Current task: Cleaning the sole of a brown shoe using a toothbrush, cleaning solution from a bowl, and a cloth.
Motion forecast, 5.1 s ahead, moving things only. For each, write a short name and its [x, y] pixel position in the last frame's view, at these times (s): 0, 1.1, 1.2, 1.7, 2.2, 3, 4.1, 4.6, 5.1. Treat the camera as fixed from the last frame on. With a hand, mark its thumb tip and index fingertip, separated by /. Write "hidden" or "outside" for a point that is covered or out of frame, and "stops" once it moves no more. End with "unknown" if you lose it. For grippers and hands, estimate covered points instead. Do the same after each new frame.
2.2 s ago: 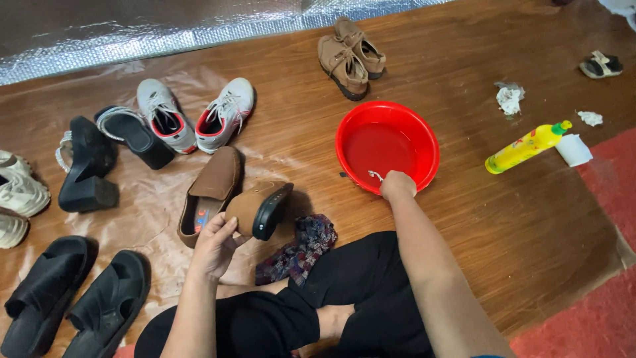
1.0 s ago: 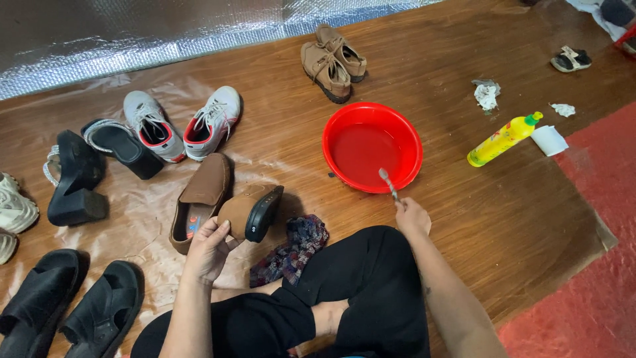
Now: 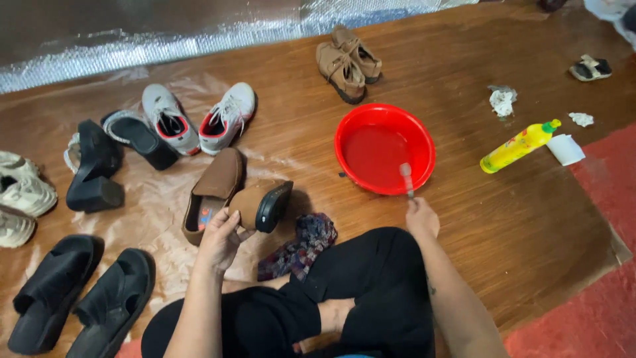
brown loafer with black sole: [260, 205] [264, 209] [265, 208] [264, 212] [266, 212] [261, 223] [245, 224] stops
toothbrush: [408, 184] [397, 191] [412, 182] [396, 197] [389, 173] [275, 219] [292, 202] [276, 208] [268, 222]
left hand: [237, 212]/[239, 213] [243, 212]/[244, 213] [242, 215]/[243, 216] [241, 217]/[240, 219] [237, 215]/[242, 219] [228, 217]/[224, 232] [204, 215]/[203, 223] stops
right hand: [412, 201]/[412, 201] [405, 206]/[405, 206] [415, 202]/[416, 200] [403, 211]/[403, 213] [391, 193]/[393, 191] [292, 237]/[285, 226] [299, 217]/[299, 209] [297, 218]/[293, 219] [286, 231]/[281, 224]

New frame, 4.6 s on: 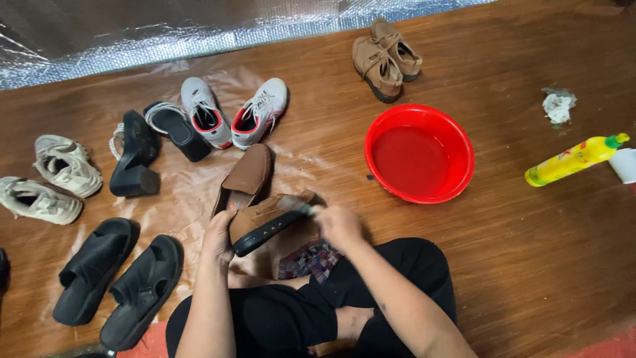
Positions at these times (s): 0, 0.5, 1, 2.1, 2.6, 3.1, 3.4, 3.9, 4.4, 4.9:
brown loafer with black sole: [271, 220] [268, 219] [269, 221] [277, 228] [280, 231] [281, 235] [278, 232] [275, 231] [270, 226] [270, 225]
toothbrush: [302, 207] [293, 220] [302, 214] [315, 208] [318, 208] [312, 217] [303, 218] [313, 214] [321, 205] [317, 203]
left hand: [235, 210]/[232, 217] [231, 208]/[231, 217] [232, 210]/[229, 220] [245, 214]/[234, 228] [261, 224]/[248, 240] [263, 233]/[253, 245] [247, 219]/[242, 236] [239, 216]/[234, 230] [232, 214]/[230, 220] [233, 214]/[232, 221]
right hand: [322, 218]/[318, 219] [311, 231]/[306, 223] [318, 221]/[315, 215] [325, 223]/[325, 219] [326, 220]/[330, 222] [324, 231]/[324, 230] [317, 234]/[313, 228] [324, 231]/[322, 225] [329, 221]/[329, 217] [324, 217]/[324, 213]

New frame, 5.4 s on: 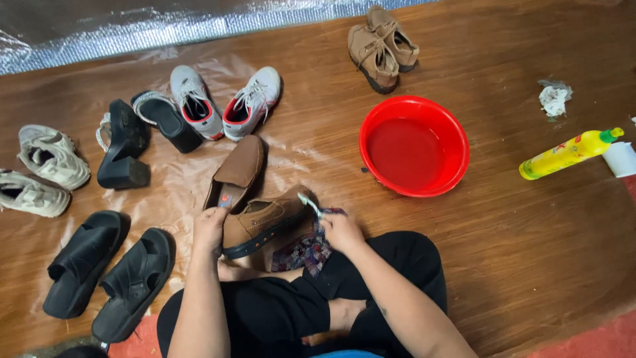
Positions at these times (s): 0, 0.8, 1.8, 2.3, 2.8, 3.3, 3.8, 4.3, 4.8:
brown loafer with black sole: [265, 222] [269, 220] [275, 219] [278, 219] [274, 218] [272, 218] [270, 215] [273, 217] [275, 219]
toothbrush: [313, 206] [293, 211] [288, 220] [302, 208] [303, 208] [322, 206] [308, 205] [309, 207] [300, 208]
left hand: [226, 208]/[224, 216] [225, 209]/[224, 214] [236, 207]/[238, 217] [240, 206]/[242, 216] [235, 206]/[236, 217] [232, 206]/[232, 218] [229, 205]/[229, 212] [235, 205]/[234, 213] [239, 204]/[238, 214]
right hand: [321, 224]/[322, 220] [307, 229]/[304, 220] [304, 238]/[301, 228] [314, 228]/[311, 221] [314, 229]/[312, 217] [339, 214]/[335, 210] [318, 221]/[317, 215] [319, 221]/[319, 219] [314, 225]/[313, 218]

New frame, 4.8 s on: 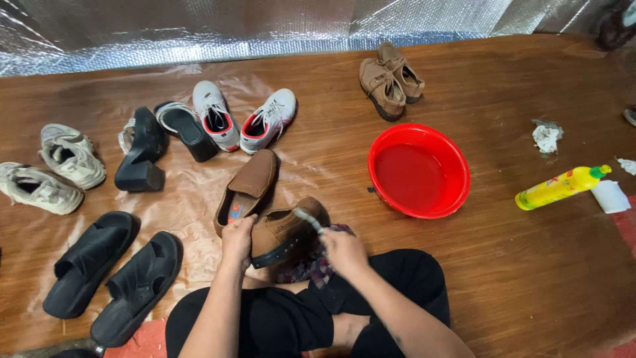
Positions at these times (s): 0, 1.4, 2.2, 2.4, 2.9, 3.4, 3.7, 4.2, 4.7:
brown loafer with black sole: [286, 231] [284, 211] [278, 214] [277, 214] [276, 213] [274, 212] [273, 211] [273, 213] [282, 208]
toothbrush: [312, 222] [297, 205] [298, 213] [289, 227] [282, 241] [302, 231] [295, 234] [290, 235] [308, 206]
left hand: [253, 213]/[251, 224] [260, 209]/[282, 204] [249, 211]/[269, 207] [249, 210]/[269, 206] [250, 213]/[269, 208] [244, 209]/[263, 203] [243, 210]/[262, 202] [245, 210]/[264, 203] [274, 220]/[280, 212]
right hand: [324, 239]/[323, 233] [320, 227]/[307, 207] [325, 233]/[308, 214] [323, 241]/[300, 225] [317, 246]/[293, 235] [329, 244]/[310, 228] [323, 245]/[304, 230] [321, 245]/[300, 230] [329, 226]/[316, 205]

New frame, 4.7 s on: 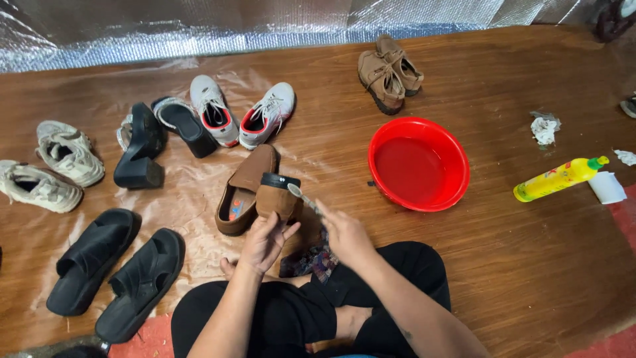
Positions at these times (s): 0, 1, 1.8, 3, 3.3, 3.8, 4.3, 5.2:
brown loafer with black sole: [281, 204] [296, 221] [282, 211] [248, 223] [247, 217] [254, 213] [262, 232] [259, 218]
toothbrush: [307, 201] [407, 180] [404, 181] [407, 179] [398, 190] [397, 197] [390, 188] [387, 189]
left hand: [273, 215]/[279, 208] [299, 239]/[302, 240] [271, 226]/[275, 223] [217, 217]/[228, 218] [220, 215]/[229, 212] [238, 219]/[240, 208] [236, 227]/[255, 223] [238, 228]/[240, 225]
right hand: [328, 219]/[315, 199] [417, 195]/[414, 194] [411, 195]/[410, 197] [410, 204]/[413, 188] [402, 207]/[405, 199] [404, 211]/[409, 194] [399, 216]/[400, 214] [388, 206]/[396, 214]

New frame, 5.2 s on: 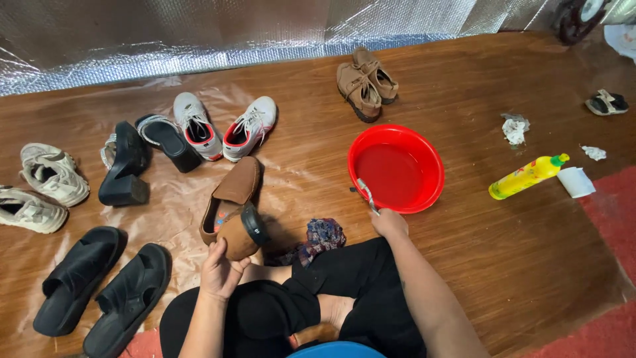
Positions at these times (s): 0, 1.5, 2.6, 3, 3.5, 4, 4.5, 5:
brown loafer with black sole: [241, 232] [263, 215] [272, 222] [274, 221] [272, 222] [272, 224] [264, 218] [266, 219]
toothbrush: [369, 196] [367, 196] [294, 213] [291, 225] [296, 215] [291, 222] [292, 226] [285, 238]
left hand: [221, 242]/[223, 240] [246, 220]/[258, 211] [255, 222]/[263, 215] [256, 222]/[267, 216] [253, 222]/[265, 215] [253, 226]/[264, 218] [243, 223]/[256, 214] [246, 226]/[258, 218]
right hand: [371, 212]/[379, 220] [371, 212]/[375, 213] [312, 226]/[309, 217] [310, 236]/[307, 226] [315, 228]/[313, 217] [310, 233]/[306, 223] [311, 237]/[305, 228] [303, 247]/[298, 237]

